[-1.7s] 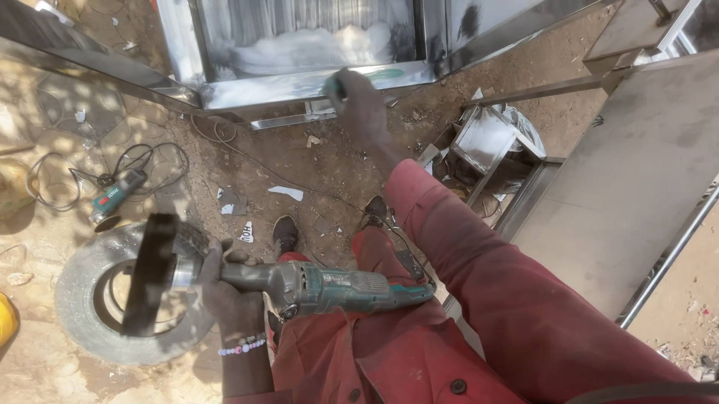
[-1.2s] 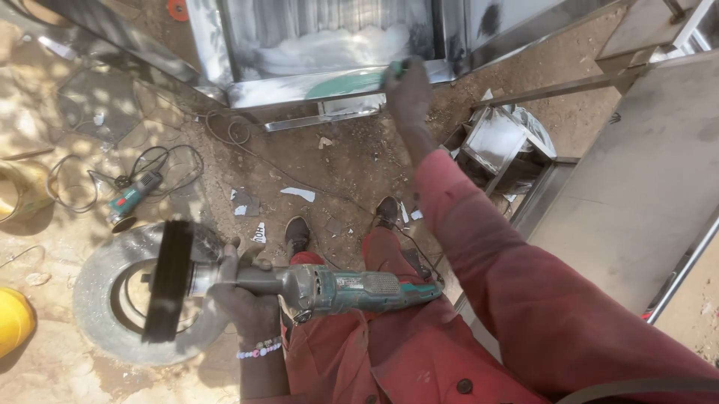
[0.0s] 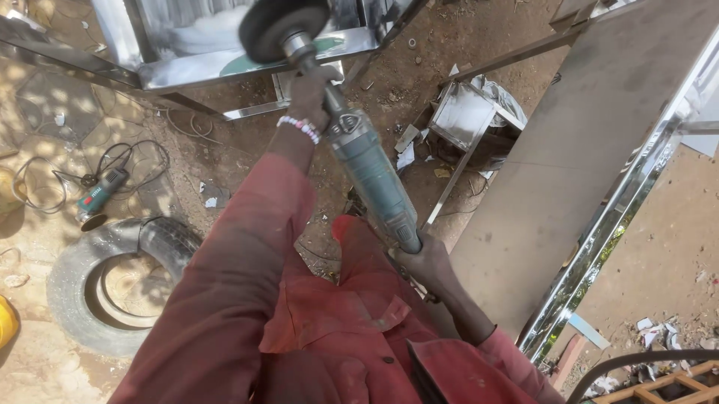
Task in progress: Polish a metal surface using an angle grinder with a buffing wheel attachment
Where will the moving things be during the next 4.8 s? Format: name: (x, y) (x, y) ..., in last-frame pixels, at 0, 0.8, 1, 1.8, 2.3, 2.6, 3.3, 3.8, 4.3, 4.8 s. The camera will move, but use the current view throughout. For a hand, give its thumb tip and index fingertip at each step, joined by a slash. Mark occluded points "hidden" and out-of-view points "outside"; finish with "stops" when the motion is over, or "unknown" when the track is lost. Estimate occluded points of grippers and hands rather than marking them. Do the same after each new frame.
teal angle grinder with black buffing wheel: (351, 132) (373, 124) (420, 106) (406, 101) (391, 121) (331, 133) (244, 145) (363, 132) (268, 149) (364, 143)
left hand: (344, 76)/(335, 73) (371, 69)/(360, 66) (407, 54)/(401, 59) (408, 50)/(399, 56) (392, 76)/(382, 73) (337, 85)/(321, 80) (241, 104)/(222, 99) (366, 86)/(357, 80) (273, 102)/(252, 100) (367, 101)/(354, 93)
right hand: (399, 252)/(405, 248) (442, 244)/(444, 231) (492, 232)/(495, 225) (446, 235)/(456, 228) (420, 253)/(426, 249) (369, 264)/(381, 251) (315, 262)/(322, 245) (375, 257)/(383, 253) (334, 263)/(339, 245) (381, 257)/(392, 247)

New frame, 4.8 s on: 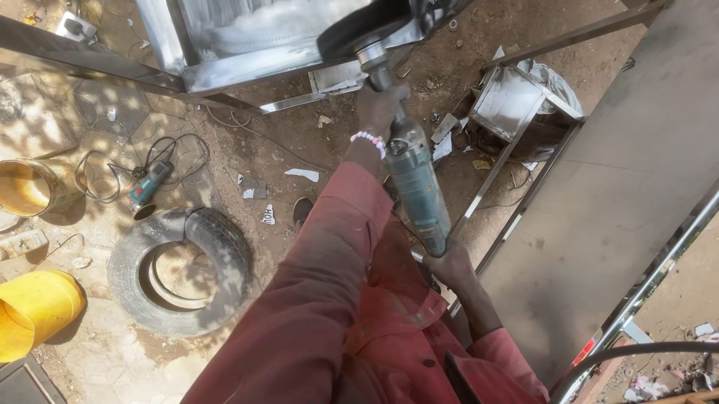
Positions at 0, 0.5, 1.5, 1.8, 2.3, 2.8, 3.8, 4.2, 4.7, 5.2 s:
teal angle grinder with black buffing wheel: (404, 141) (300, 163) (318, 160) (345, 149) (377, 143) (426, 149) (465, 109) (473, 98) (455, 94) (359, 143)
left hand: (410, 98)/(396, 90) (288, 114)/(266, 114) (314, 106)/(294, 107) (342, 94)/(324, 99) (383, 80)/(373, 86) (430, 76)/(415, 79) (437, 46)/(430, 46) (459, 35)/(453, 40) (451, 35)/(446, 38) (349, 82)/(338, 81)
right hand: (419, 259)/(431, 248) (361, 245)/(366, 231) (376, 246)/(380, 236) (388, 241)/(392, 235) (410, 252)/(418, 236) (441, 256)/(452, 246) (576, 234)/(585, 223) (558, 243)/(569, 232) (497, 241)/(506, 231) (421, 267)/(436, 255)

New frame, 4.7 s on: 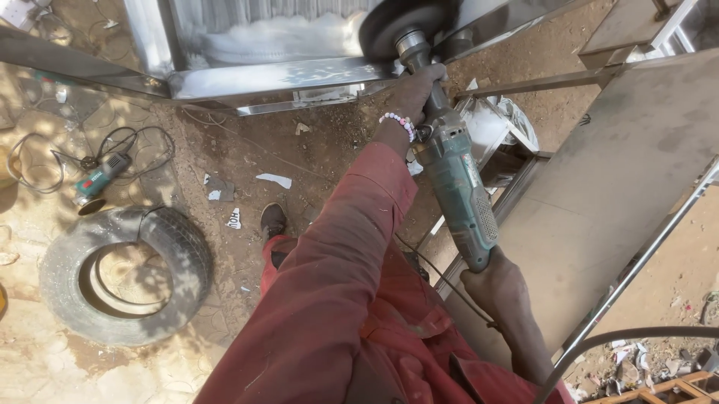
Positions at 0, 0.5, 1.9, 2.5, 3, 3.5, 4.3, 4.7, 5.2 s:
teal angle grinder with black buffing wheel: (445, 135) (349, 167) (278, 219) (308, 161) (338, 162) (324, 163) (305, 166) (285, 171) (321, 161)
left hand: (447, 80)/(440, 80) (346, 108)/(334, 105) (268, 171)/(255, 174) (315, 131)/(301, 127) (346, 129)/(337, 124) (331, 130)/(323, 128) (307, 132)/(298, 127) (287, 136)/(276, 128) (324, 130)/(317, 123)
right hand: (473, 273)/(480, 263) (399, 290)/(412, 278) (325, 294)/(334, 270) (330, 219)/(333, 217) (338, 219)/(352, 212) (335, 225)/(341, 220) (325, 222)/(329, 220) (308, 226)/(308, 222) (331, 223)/(338, 221)

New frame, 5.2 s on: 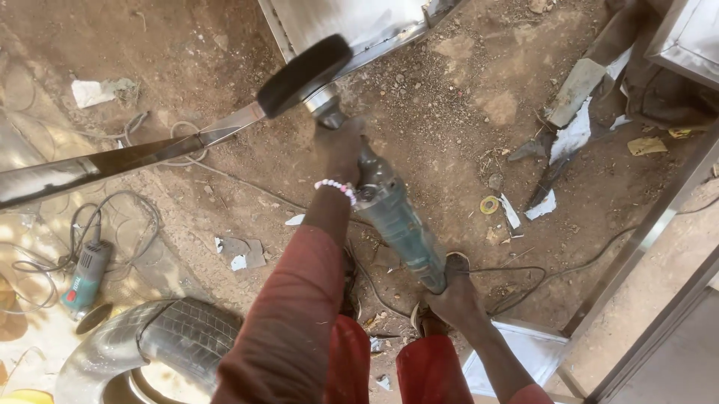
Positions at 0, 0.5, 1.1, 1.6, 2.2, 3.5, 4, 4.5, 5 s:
teal angle grinder with black buffing wheel: (377, 187) (359, 166) (299, 63) (274, 32) (322, 17) (307, 27) outside (310, 3) (312, 8)
left hand: (366, 128)/(350, 116) (341, 90)/(321, 91) outside outside outside outside outside outside outside
right hand: (425, 294)/(436, 283) (426, 265)/(432, 238) (375, 207)/(373, 196) (344, 192)/(344, 173) (370, 183)/(371, 167) (370, 181)/(369, 169) (408, 168)/(411, 158) (388, 158)/(391, 148) (413, 134)/(413, 120)

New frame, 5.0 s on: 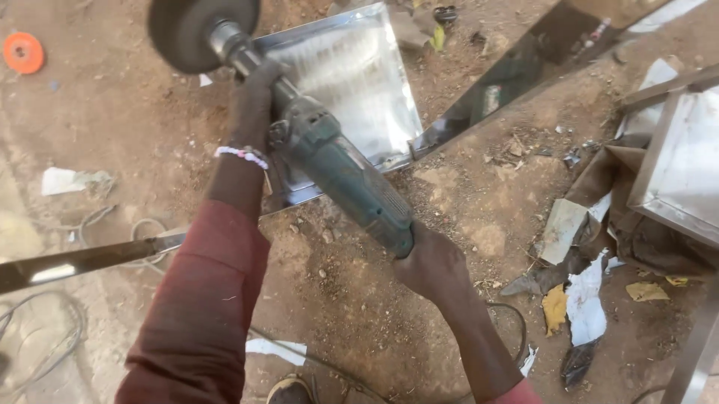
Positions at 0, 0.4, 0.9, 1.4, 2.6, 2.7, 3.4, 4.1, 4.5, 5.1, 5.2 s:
teal angle grinder with black buffing wheel: (306, 129) (326, 132) (286, 132) (349, 143) (397, 137) (388, 141) (324, 150) (334, 132) (384, 120) (299, 144) (298, 143)
left hand: (289, 70)/(275, 62) (317, 78)/(307, 73) (279, 75)/(265, 68) (354, 84)/(346, 71) (404, 83)/(392, 66) (395, 87)/(381, 71) (324, 94)/(312, 81) (342, 77)/(328, 61) (391, 70)/(376, 50) (298, 90)/(290, 83) (297, 90)/(287, 90)
right hand: (401, 259)/(402, 244) (395, 280)/(397, 267) (372, 276)/(367, 261) (377, 311)/(380, 299) (401, 308)/(407, 302) (404, 313)/(410, 311) (371, 314)/(375, 306) (367, 302)/(374, 300) (384, 299)/(383, 252) (347, 305)/(355, 303) (346, 306)/(353, 301)

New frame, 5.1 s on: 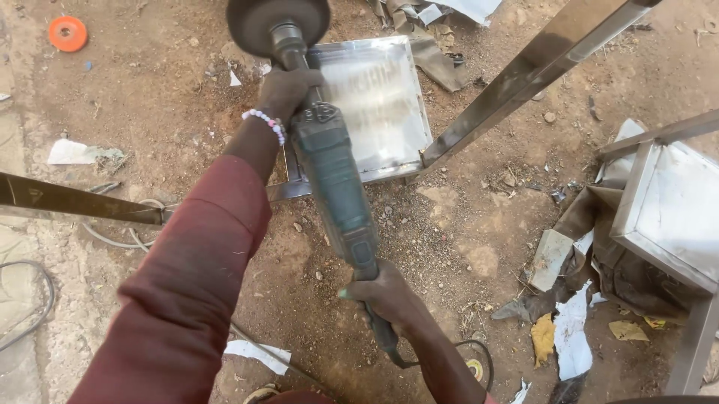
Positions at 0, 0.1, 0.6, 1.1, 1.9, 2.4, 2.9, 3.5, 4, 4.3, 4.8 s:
teal angle grinder with black buffing wheel: (320, 129) (319, 129) (338, 135) (349, 163) (429, 295) (335, 301) outside hidden hidden hidden hidden
left hand: (325, 84)/(317, 80) (324, 85)/(313, 87) (343, 88)/(335, 80) (343, 114)/(333, 108) (429, 212)/(411, 205) (341, 226)/(313, 216) outside/(145, 381) unknown
right hand: (344, 293)/(353, 291) (343, 294)/(350, 290) (361, 297)/(368, 294) (384, 321)/(392, 321) outside outside outside unknown

